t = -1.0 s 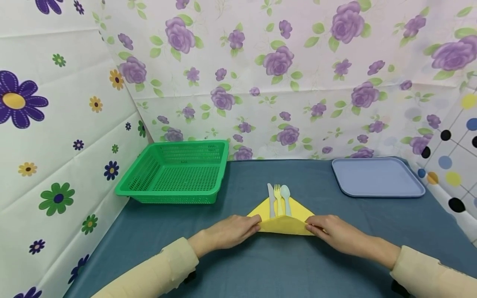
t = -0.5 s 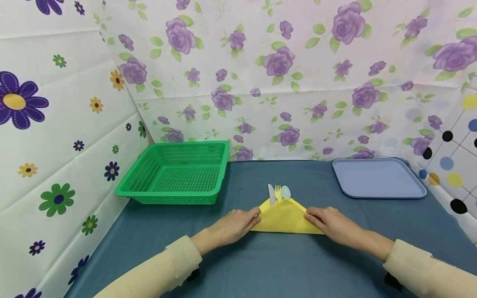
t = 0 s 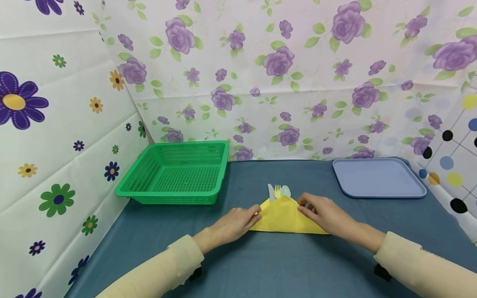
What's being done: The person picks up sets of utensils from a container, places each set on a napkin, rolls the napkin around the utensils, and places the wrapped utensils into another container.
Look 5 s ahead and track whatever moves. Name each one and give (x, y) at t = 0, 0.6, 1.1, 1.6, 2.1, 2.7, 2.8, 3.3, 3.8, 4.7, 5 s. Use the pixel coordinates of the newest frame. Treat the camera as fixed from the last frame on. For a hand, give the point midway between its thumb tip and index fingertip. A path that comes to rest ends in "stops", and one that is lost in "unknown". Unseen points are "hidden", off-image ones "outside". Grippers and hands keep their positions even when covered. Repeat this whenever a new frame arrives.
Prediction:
left hand: (258, 217) (261, 209) (271, 210) (276, 218) stops
right hand: (293, 208) (291, 206) (290, 202) (290, 201) (289, 203) (288, 203) (288, 202) (282, 209) (280, 206) (292, 234) (300, 237)

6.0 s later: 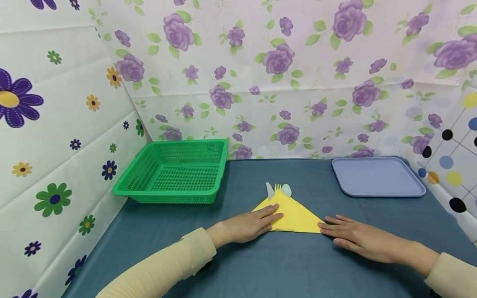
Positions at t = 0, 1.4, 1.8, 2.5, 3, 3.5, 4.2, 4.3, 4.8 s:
right hand: (322, 233) (281, 212) stops

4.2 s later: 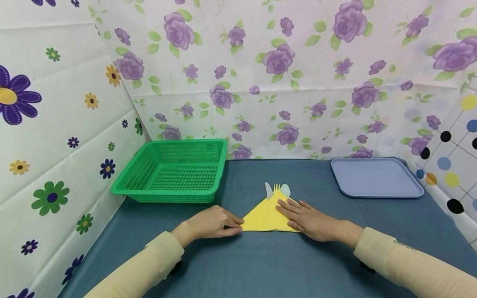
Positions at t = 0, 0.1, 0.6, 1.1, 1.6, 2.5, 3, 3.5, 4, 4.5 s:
left hand: (240, 229) (239, 229) (252, 222) (264, 220) (270, 221) (275, 219) stops

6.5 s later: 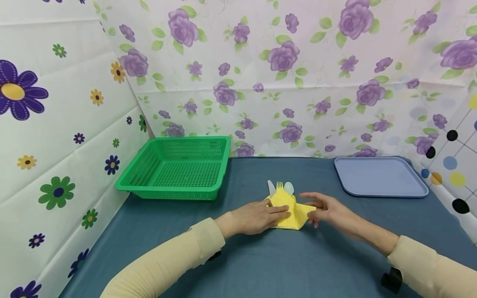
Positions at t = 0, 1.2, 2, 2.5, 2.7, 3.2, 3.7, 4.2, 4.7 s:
right hand: (298, 201) (287, 215) (288, 217) (287, 217) (287, 216) (284, 216) stops

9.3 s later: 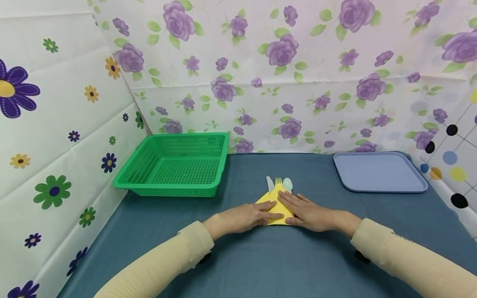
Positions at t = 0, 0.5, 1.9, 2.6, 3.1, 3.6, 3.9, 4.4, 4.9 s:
left hand: (272, 218) (267, 220) (253, 222) (247, 220) (246, 216) (251, 212) (252, 212) (257, 211) (271, 207)

